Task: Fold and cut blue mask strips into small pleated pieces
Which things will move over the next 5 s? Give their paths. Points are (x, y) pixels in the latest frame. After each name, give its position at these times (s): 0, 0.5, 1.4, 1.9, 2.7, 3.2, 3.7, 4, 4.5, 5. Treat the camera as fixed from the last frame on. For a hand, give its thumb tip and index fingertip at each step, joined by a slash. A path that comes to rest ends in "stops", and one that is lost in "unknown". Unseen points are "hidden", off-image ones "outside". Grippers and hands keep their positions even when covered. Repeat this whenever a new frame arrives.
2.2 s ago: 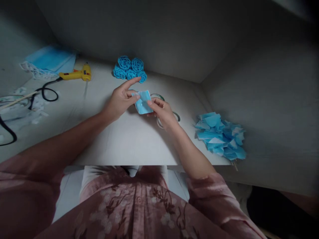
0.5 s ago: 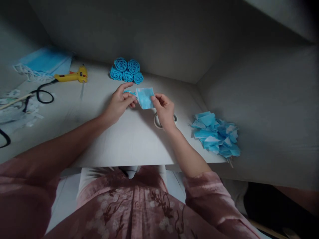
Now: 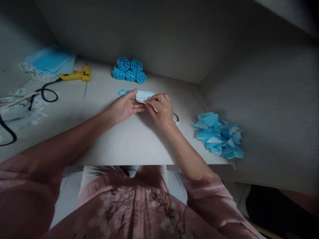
blue and white mask fabric piece: (145, 97) (137, 91) (143, 96) (140, 95) (149, 92) (143, 96) (144, 104) (138, 114) (139, 117) (136, 115)
left hand: (140, 90)/(144, 95) (135, 94)/(137, 86) (145, 102)/(145, 88) (142, 102)/(141, 86) (146, 102)/(147, 95) (146, 100)/(143, 101) (146, 108)/(140, 112) (136, 82)/(136, 93) (136, 93)/(136, 94) (138, 102)/(141, 97)
right hand: (146, 103)/(143, 103) (155, 99)/(152, 89) (150, 100)/(150, 103) (147, 101)/(148, 102) (150, 98)/(154, 82) (154, 95)/(158, 78) (146, 99)/(149, 87) (140, 111)/(139, 98) (144, 110)/(139, 99) (142, 112)/(138, 99)

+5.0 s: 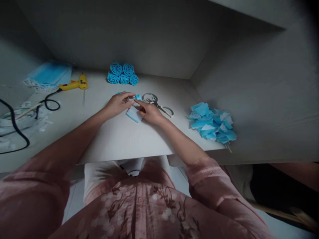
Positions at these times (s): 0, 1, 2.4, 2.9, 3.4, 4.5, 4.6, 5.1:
blue and white mask fabric piece: (134, 114) (131, 96) (135, 97) (139, 95) (137, 94) (135, 94) (135, 95) (140, 95)
left hand: (134, 102)/(136, 97) (132, 95)/(132, 91) (135, 102)/(135, 86) (137, 97)/(133, 81) (140, 97)/(136, 102) (137, 99)/(134, 104) stops
right hand: (138, 111)/(134, 99) (141, 104)/(138, 97) (140, 98)/(142, 90) (138, 101)/(141, 86) (139, 101)/(142, 85) (139, 99)/(140, 101) (139, 99)/(140, 101) (140, 98)/(142, 88)

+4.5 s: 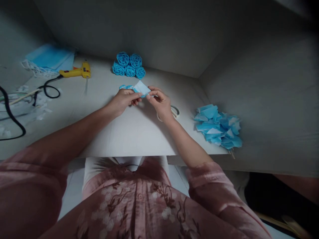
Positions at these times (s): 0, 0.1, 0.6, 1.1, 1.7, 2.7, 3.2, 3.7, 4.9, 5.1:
blue and white mask fabric piece: (142, 89) (142, 90) (147, 90) (147, 91) (148, 92) (145, 102) (145, 101) (144, 97) stops
right hand: (146, 95)/(146, 97) (146, 94)/(146, 97) (147, 93)/(149, 83) (144, 95)/(145, 87) (147, 93)/(146, 88) (147, 97)/(146, 98) (149, 99)/(145, 98) (154, 85)/(149, 88) (145, 92)/(147, 99) (143, 95)/(148, 99)

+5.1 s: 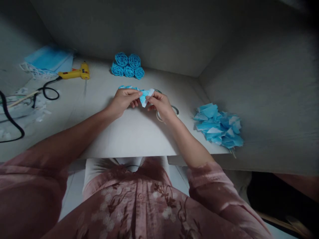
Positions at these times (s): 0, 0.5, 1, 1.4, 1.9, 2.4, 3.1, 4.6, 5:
blue and white mask fabric piece: (145, 97) (144, 98) (146, 103) (145, 97) (146, 97) (141, 91) (142, 91) (140, 89) (141, 92)
left hand: (146, 93)/(141, 100) (142, 88)/(142, 94) (148, 101)/(141, 105) (145, 96)/(138, 101) (148, 95)/(142, 101) (142, 92)/(135, 96) (142, 93)/(135, 97) (140, 91)/(135, 94) (144, 94)/(135, 98)
right hand: (142, 96)/(148, 100) (143, 98)/(150, 101) (144, 93)/(147, 96) (148, 88)/(149, 85) (142, 95)/(146, 85) (144, 97)/(143, 89) (143, 100)/(142, 97) (148, 98)/(144, 87) (143, 100)/(142, 99)

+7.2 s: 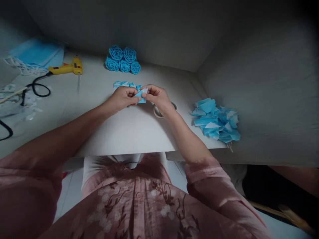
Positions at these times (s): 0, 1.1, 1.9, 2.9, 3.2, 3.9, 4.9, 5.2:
blue and white mask fabric piece: (142, 96) (139, 93) (139, 90) (141, 90) (142, 91) (139, 92) stops
left hand: (140, 101)/(134, 102) (142, 94)/(136, 97) (141, 90)/(134, 94) (138, 85)/(136, 93) (141, 92)/(134, 93) (137, 87)/(135, 94) (136, 93)/(134, 95) (136, 90)/(133, 93)
right hand: (140, 95)/(139, 90) (145, 92)/(136, 92) (146, 85)/(142, 80) (143, 89)/(141, 81) (142, 89)/(141, 80) (141, 91)/(140, 80) (151, 81)/(148, 76) (169, 71)/(167, 69)

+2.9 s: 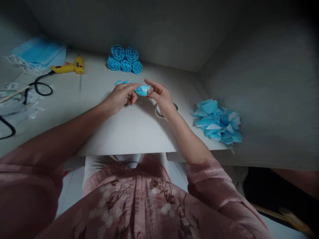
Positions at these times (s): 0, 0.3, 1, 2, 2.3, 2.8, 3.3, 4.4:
left hand: (140, 85)/(137, 93) (142, 92)/(136, 93) (139, 87)/(136, 94) (137, 93)/(136, 95) (137, 90)/(135, 93) (140, 92)/(136, 94) (140, 94)/(136, 95) (140, 97)/(137, 98)
right hand: (144, 89)/(142, 81) (144, 89)/(143, 80) (142, 91)/(142, 80) (153, 81)/(150, 76) (171, 71)/(169, 69) (162, 95)/(157, 93) (158, 95)/(153, 96) (159, 93)/(157, 95)

